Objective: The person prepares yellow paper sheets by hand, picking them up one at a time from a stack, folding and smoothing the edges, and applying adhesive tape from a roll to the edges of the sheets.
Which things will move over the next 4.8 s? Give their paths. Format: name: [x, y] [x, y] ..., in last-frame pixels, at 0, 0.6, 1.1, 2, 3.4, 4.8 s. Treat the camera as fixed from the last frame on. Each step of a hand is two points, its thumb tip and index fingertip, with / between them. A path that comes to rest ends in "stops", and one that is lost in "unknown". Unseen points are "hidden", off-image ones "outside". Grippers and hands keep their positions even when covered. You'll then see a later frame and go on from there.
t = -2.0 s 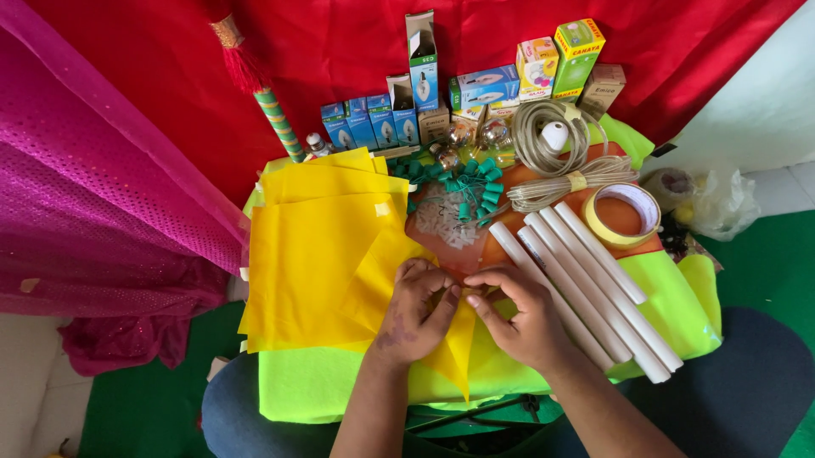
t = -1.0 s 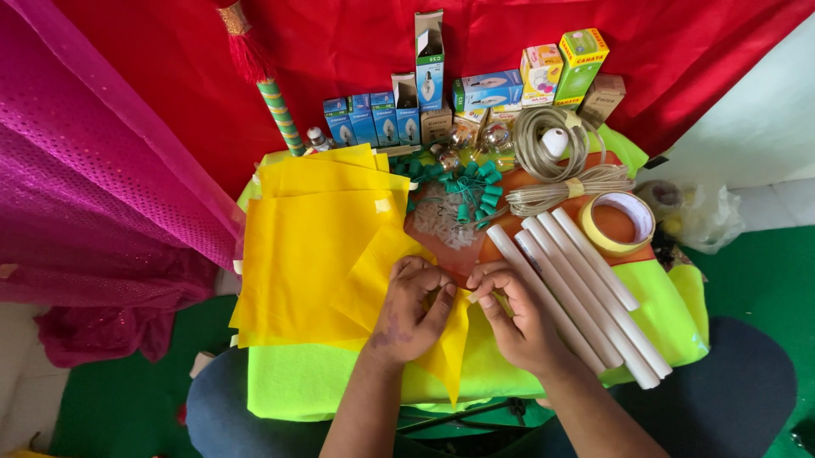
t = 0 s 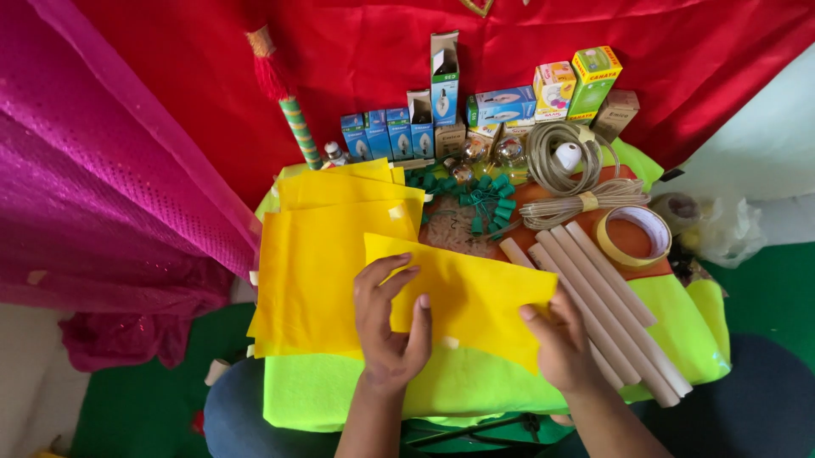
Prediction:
yellow paper sheet: [461, 299] [523, 292] [491, 274] [477, 266] [465, 261] [457, 261]
left hand: [421, 295]/[416, 274] [442, 322]/[444, 356] [441, 304]/[448, 311] [461, 313]/[443, 333] [461, 313]/[457, 307] [445, 301]/[439, 277]
right hand: [526, 311]/[518, 281] [582, 296]/[559, 263] [528, 310]/[587, 261] [470, 325]/[483, 316] [483, 323]/[484, 321] [498, 313]/[503, 305]

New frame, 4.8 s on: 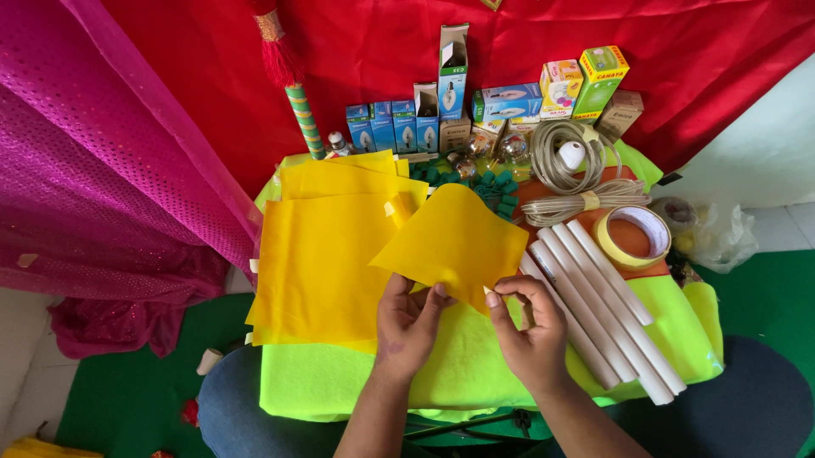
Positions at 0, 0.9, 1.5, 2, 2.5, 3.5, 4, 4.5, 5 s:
yellow paper sheet: [453, 248] [455, 312] [472, 363] [475, 392] [472, 376] [382, 452] [385, 450] [389, 443] [385, 434]
left hand: [441, 287]/[436, 264] [432, 352]/[415, 272] [330, 311]/[439, 295] [380, 380]/[371, 382] [389, 364]/[387, 357] [387, 419]/[388, 413] [390, 418]/[391, 412] [392, 411]/[392, 409] [384, 408]/[383, 405]
right hand: [493, 299]/[498, 292] [492, 339]/[487, 309] [498, 331]/[489, 328] [548, 377]/[548, 364] [546, 374]/[556, 363] [457, 342]/[464, 324] [457, 326]/[448, 318] [510, 351]/[502, 353] [482, 432]/[499, 449]

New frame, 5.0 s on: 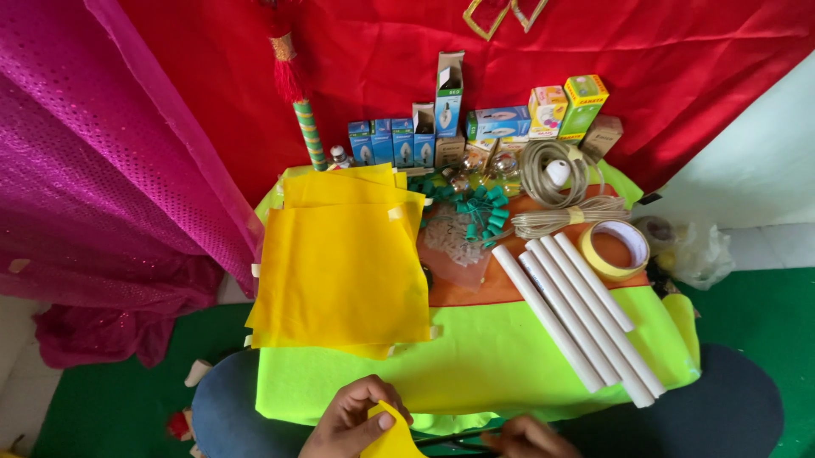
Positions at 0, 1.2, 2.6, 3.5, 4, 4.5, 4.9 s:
yellow paper sheet: [392, 439] [417, 439] [475, 350] [465, 333] [455, 334] [452, 346] [448, 351]
left hand: [391, 413]/[390, 410] [391, 407]/[390, 405] [421, 287]/[417, 284] [396, 284]/[389, 279] [400, 300]/[387, 289] [392, 323]/[374, 299] [394, 324]/[372, 295]
right hand: [485, 440]/[501, 457] [485, 439]/[480, 421] [519, 430]/[515, 415] [541, 452]/outside [518, 321]/[515, 273] [522, 311]/[524, 285] [608, 278]/[615, 265]

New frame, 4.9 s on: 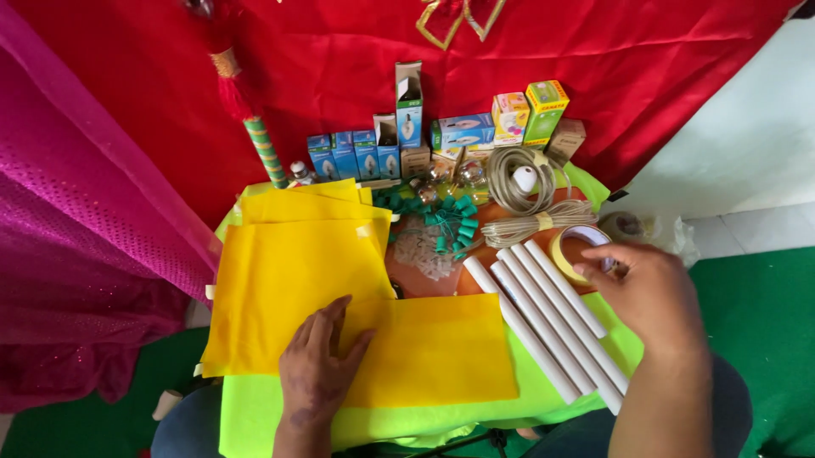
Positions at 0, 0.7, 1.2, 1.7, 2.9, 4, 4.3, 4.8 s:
yellow paper sheet: [427, 351] [444, 364] stops
cream masking tape roll: [582, 253] [472, 294] [412, 301] [406, 304] [415, 307] stops
left hand: [371, 327]/[346, 299] [424, 329]/[427, 308] [439, 330]/[437, 304] [433, 334]/[434, 315] [437, 340]/[440, 314] [442, 335]/[438, 331] stops
right hand: [580, 267]/[586, 254] [506, 316]/[506, 293] [449, 324]/[440, 306] [438, 325]/[442, 316] [448, 324]/[451, 318] [452, 332]/[455, 333] [457, 331]/[454, 318] [449, 332]/[455, 334]

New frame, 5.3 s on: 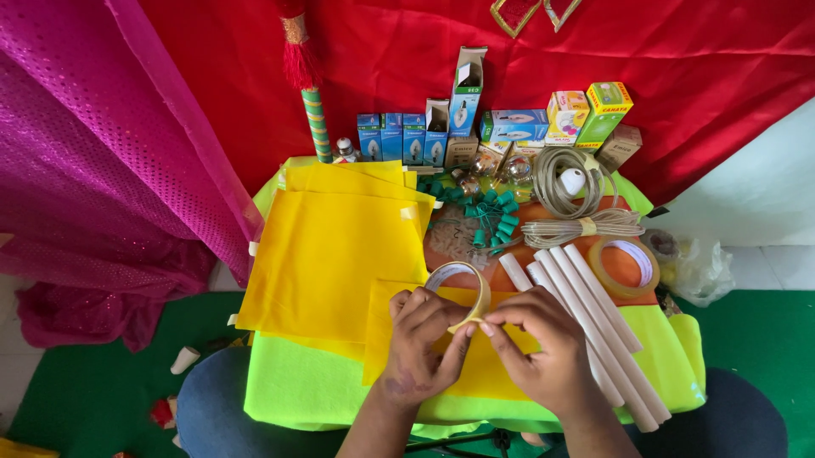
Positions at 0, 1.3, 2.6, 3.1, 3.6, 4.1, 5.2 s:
right hand: [488, 322]/[491, 321] [477, 328]/[482, 307] [476, 324]/[479, 318] [477, 324]/[480, 319] [479, 323]/[483, 317] [480, 323]/[479, 317] [479, 337]/[479, 335]

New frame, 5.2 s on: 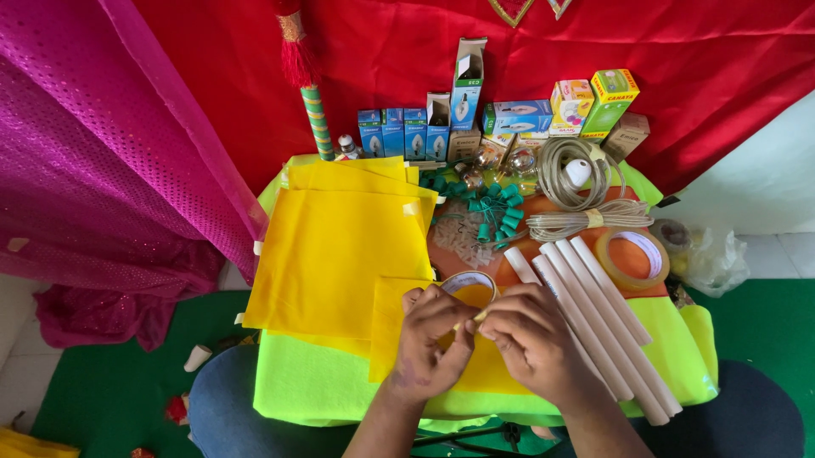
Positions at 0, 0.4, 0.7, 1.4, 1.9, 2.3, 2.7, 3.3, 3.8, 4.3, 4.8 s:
yellow paper sheet: [474, 354] [474, 354] [474, 354] [460, 340] [459, 370] [465, 363] [471, 364] [503, 378] [507, 383] stops
cream masking tape roll: [466, 299] [463, 300] [495, 307] [569, 272] stops
small piece of masking tape: [481, 316] [519, 322] [513, 313] [500, 294] [492, 283] [501, 286] [531, 281] [499, 302] [495, 309] [492, 315] [489, 313]
left hand: [474, 324]/[480, 330] [467, 325]/[472, 328] [477, 346]/[484, 324] [395, 311]/[368, 287] [416, 343]/[423, 343] [422, 309]/[423, 308] [407, 311]/[414, 295] [469, 317]/[475, 310] [475, 320]/[480, 315] [478, 322]/[490, 314] [479, 321]/[491, 313]
right hand: [485, 332]/[486, 329] [514, 344]/[519, 332] [510, 342]/[519, 320] [541, 306]/[565, 264] [471, 345]/[491, 290] [487, 352]/[501, 289] [511, 348]/[532, 284] [510, 307]/[505, 299] [497, 317]/[502, 307] [499, 314]/[492, 307] [494, 310]/[494, 306]

